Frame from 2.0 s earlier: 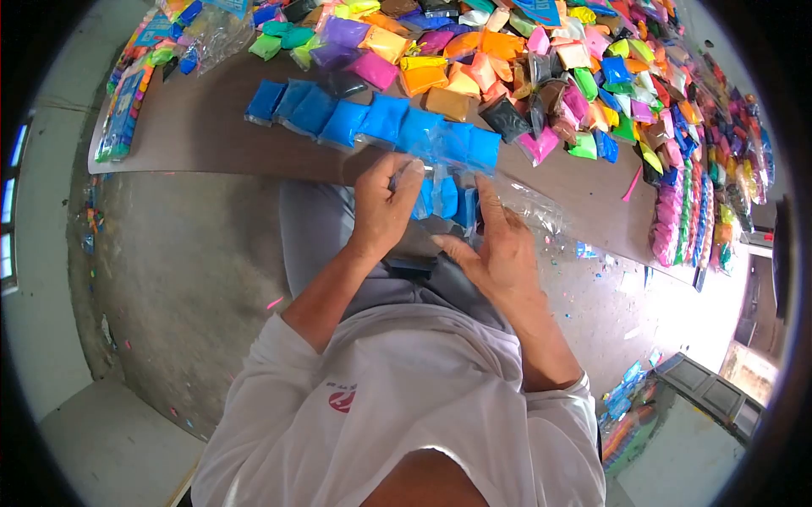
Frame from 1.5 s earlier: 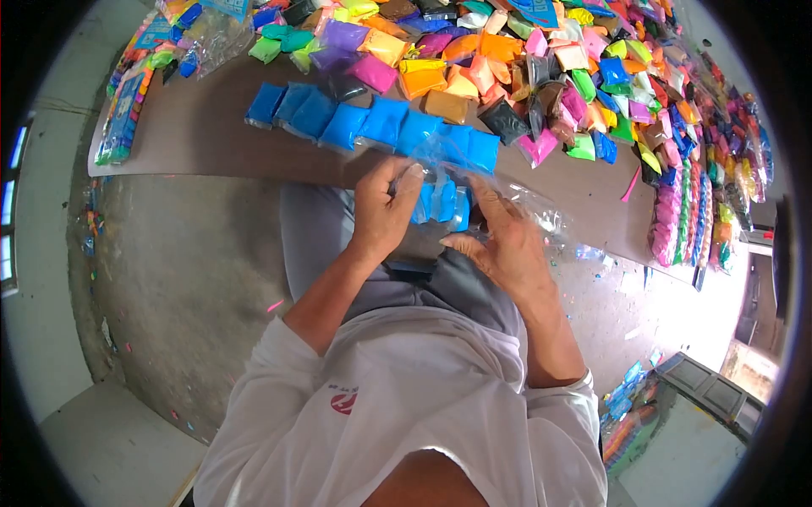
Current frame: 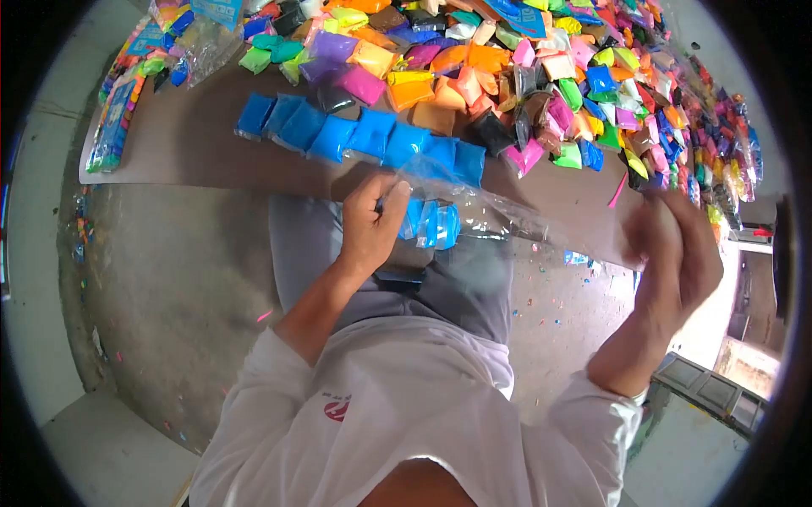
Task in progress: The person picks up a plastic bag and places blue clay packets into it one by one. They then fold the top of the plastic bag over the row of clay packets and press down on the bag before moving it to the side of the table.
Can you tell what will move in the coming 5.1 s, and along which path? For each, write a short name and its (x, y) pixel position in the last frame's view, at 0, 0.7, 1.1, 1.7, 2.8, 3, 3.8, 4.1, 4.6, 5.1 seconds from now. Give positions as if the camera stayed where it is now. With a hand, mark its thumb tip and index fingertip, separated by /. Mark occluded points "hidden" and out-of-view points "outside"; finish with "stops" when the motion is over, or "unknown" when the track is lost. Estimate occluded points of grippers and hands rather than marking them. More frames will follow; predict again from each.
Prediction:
clear plastic bag: (467, 213) (466, 218) (466, 218) (469, 221) (470, 223) (473, 224) (471, 201) (483, 175) (488, 171) (476, 172)
blue clay packet: (449, 226) (447, 233) (447, 231) (446, 232) (446, 234) (448, 238) (471, 218) (490, 195) (490, 192) (484, 192)
blue clay packet: (468, 164) (472, 172) (467, 173) (482, 172) (480, 142) (570, 124) (523, 224) (528, 193) (532, 190) (520, 187)
blue clay packet: (438, 156) (438, 156) (438, 156) (438, 156) (456, 141) (535, 124) (501, 216) (513, 192) (518, 184) (508, 190)
left hand: (405, 187)/(405, 186) (405, 188)/(404, 189) (405, 187)/(404, 186) (405, 186)/(405, 183) (404, 187)/(404, 187) (405, 186)/(405, 186) (431, 167)/(429, 178) (450, 148)/(448, 152) (452, 147)/(445, 146) (426, 183)/(420, 164)
right hand: (655, 205)/(644, 189) (471, 190)/(451, 154) (467, 186)/(439, 151) (493, 186)/(482, 157) (483, 156)/(462, 131) (564, 131)/(550, 108) (505, 221)/(513, 204) (519, 193)/(520, 169) (514, 218)/(518, 167) (515, 220)/(510, 177)

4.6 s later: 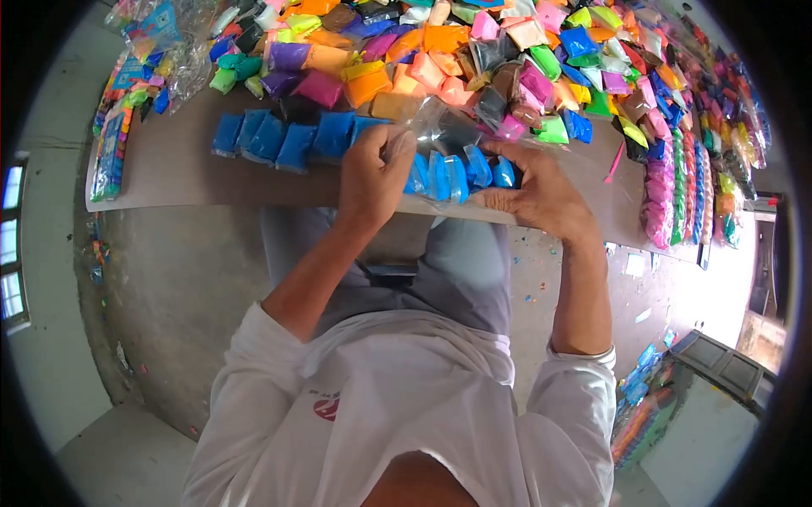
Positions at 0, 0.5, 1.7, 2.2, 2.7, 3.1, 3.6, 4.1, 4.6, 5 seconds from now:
clear plastic bag: (452, 157) (437, 160) (433, 164) (436, 165) (438, 162) (430, 164) (416, 179) (399, 193) (421, 175) (435, 170)
blue clay packet: (457, 179) (448, 180) (448, 182) (446, 184) (447, 179) (446, 179) (438, 181) (437, 183) (435, 184) (443, 181)
blue clay packet: (504, 171) (491, 170) (485, 177) (484, 188) (485, 186) (480, 185) (471, 192) (467, 192) (464, 191) (477, 187)
blue clay packet: (478, 167) (468, 174) (467, 180) (465, 183) (466, 177) (464, 177) (455, 183) (453, 185) (451, 187) (461, 181)
blue clay packet: (369, 128) (369, 128) (369, 128) (369, 128) (369, 128) (369, 128) (369, 128) (368, 119) (368, 109) (509, 133)
blue clay packet: (334, 134) (334, 134) (334, 134) (334, 134) (334, 134) (334, 134) (334, 134) (329, 145) (322, 78) (550, 40)
left hand: (408, 137)/(404, 137) (384, 178)/(377, 160) (377, 195)/(366, 178) (377, 195)/(368, 179) (375, 194)/(367, 178) (374, 195)/(366, 179) (370, 197)/(359, 186) (371, 200)/(359, 186) (369, 201)/(360, 189) (366, 195)/(361, 185)
right hand: (484, 205)/(488, 148) (486, 207)/(481, 160) (492, 205)/(483, 164) (487, 214)/(485, 168) (499, 205)/(492, 148) (512, 202)/(505, 157) (335, 139)/(323, 107) (354, 150)/(328, 120) (342, 90)/(307, 66) (516, 87)/(505, 16)

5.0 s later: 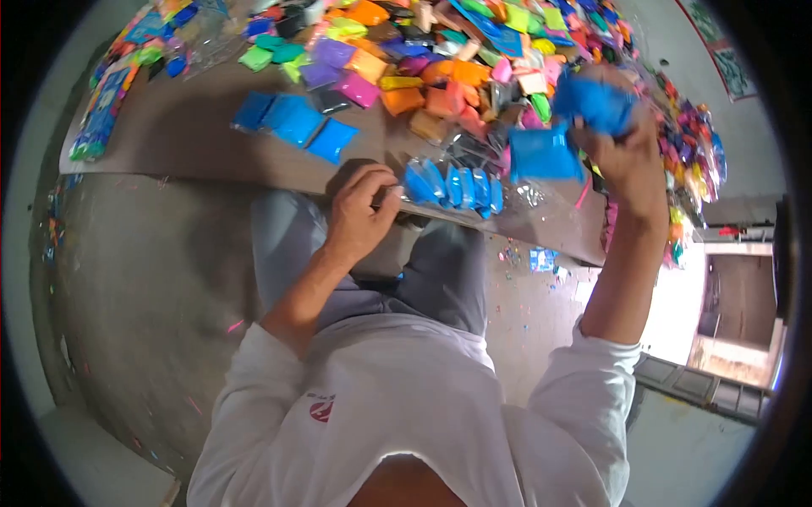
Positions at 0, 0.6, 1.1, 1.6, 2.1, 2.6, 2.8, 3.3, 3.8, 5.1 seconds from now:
blue clay packet: (543, 153) (529, 200) (507, 199) (509, 193) (507, 193) (506, 195) (505, 197) (505, 195) (505, 191) hidden
blue clay packet: (594, 104) (549, 181) (517, 172) (534, 184) (517, 192) (515, 191) (512, 192) (512, 197) (516, 195) hidden
pair of blue clay packets: (316, 133) (316, 133) (316, 133) (316, 133) (316, 133) (316, 133) (316, 133) (316, 133) (316, 133) (282, 129)
left hand: (397, 191)/(393, 181) (400, 191)/(396, 182) (400, 188)/(397, 181) (398, 188)/(396, 181) (399, 188)/(397, 183) (398, 189)/(399, 183) (399, 189)/(398, 184) (399, 190)/(397, 185) (400, 191)/(398, 184) (402, 208)/(397, 187)
right hand: (569, 125)/(565, 81) (548, 203)/(546, 163) (525, 195)/(517, 160) (532, 203)/(534, 176) (526, 206)/(523, 179) (523, 202)/(518, 176) (522, 208)/(517, 185) (509, 220)/(514, 182) (526, 229)/(531, 191) (278, 154)/(279, 112)

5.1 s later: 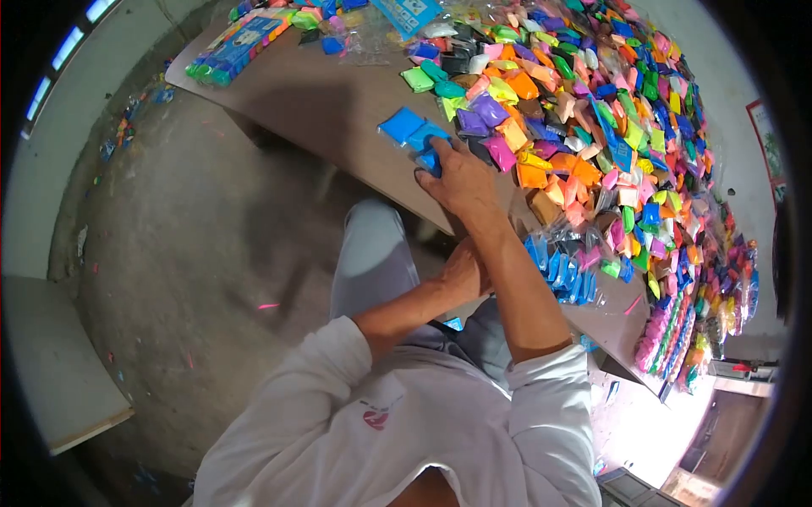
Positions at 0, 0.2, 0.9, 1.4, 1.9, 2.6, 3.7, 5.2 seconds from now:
pair of blue clay packets: (429, 157) (430, 155) (508, 322) (540, 354) (621, 299) (603, 296) stops
blue clay packet: (426, 137) (426, 137) (426, 137) (426, 137) (426, 137) (426, 137) (425, 140) (460, 169)
blue clay packet: (401, 125) (401, 125) (401, 125) (401, 125) (401, 125) (401, 125) (401, 125) (464, 182)
left hand: (507, 268)/(511, 250) (509, 267)/(510, 250) (516, 295)/(516, 302) (543, 319)/(534, 332) (493, 236)/(488, 250) (506, 212)/(501, 216) (507, 232)/(509, 215) (481, 220)/(484, 209)
right hand: (423, 178)/(436, 142) (429, 173)/(437, 147) (500, 327)/(521, 302) (527, 361)/(561, 336) (616, 303)/(639, 288) (602, 304)/(617, 292) (441, 164)/(452, 141) (488, 204)/(487, 170)

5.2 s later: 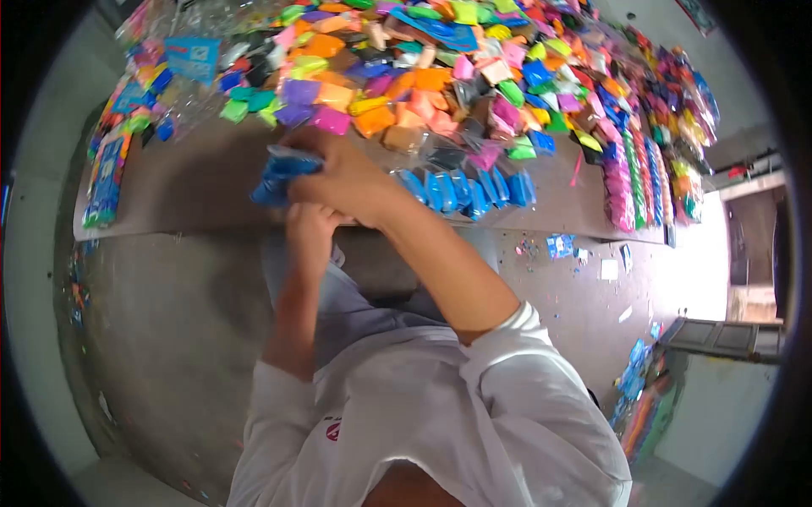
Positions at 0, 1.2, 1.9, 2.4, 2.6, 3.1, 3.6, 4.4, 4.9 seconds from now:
clear plastic bag: (450, 181) (450, 181) (450, 181) (450, 181) (450, 181) (450, 181) (470, 183) stops
blue clay packet: (292, 165) (568, 201) (561, 188) (563, 190) (559, 189) (537, 182) (537, 183) (536, 177) (573, 171)
blue clay packet: (273, 185) (564, 192) (544, 179) (550, 181) (548, 179) (553, 179) (553, 177) (545, 177) (570, 171)
left hand: (333, 196)/(333, 184) (337, 167)/(347, 178) (342, 156)/(352, 167) (347, 162)/(355, 174) (350, 166)/(357, 178) (367, 175)/(364, 178) (424, 187)/(420, 174) (416, 171)/(415, 172) (416, 170)/(413, 172)
right hand: (291, 192)/(287, 158) (559, 197)/(584, 183) (550, 184)/(565, 177) (558, 186)/(566, 188) (551, 187)/(563, 184) (540, 189)/(553, 183) (540, 187)/(552, 178) (545, 187)/(554, 178) (583, 176)/(580, 177)

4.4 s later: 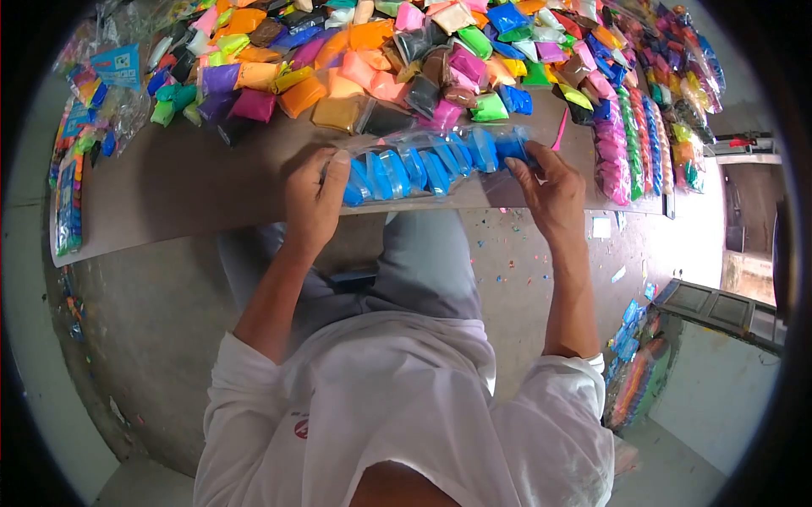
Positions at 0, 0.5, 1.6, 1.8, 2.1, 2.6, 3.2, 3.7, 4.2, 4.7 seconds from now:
blue clay packet: (507, 144) (555, 137) (507, 139) (507, 136) (505, 149) (505, 148) (504, 146) (493, 145) hidden hidden
blue clay packet: (514, 151) (549, 143) (505, 157) (510, 162) (573, 155) (558, 164) stops
right hand: (517, 159)/(530, 147) (568, 146)/(564, 146) (526, 171)/(529, 162) (529, 168)/(527, 169) (596, 167)/(588, 168) (530, 164)/(547, 142) (513, 149)/(512, 130) (511, 146)/(509, 129) (457, 205)/(450, 130) (451, 206)/(443, 138)

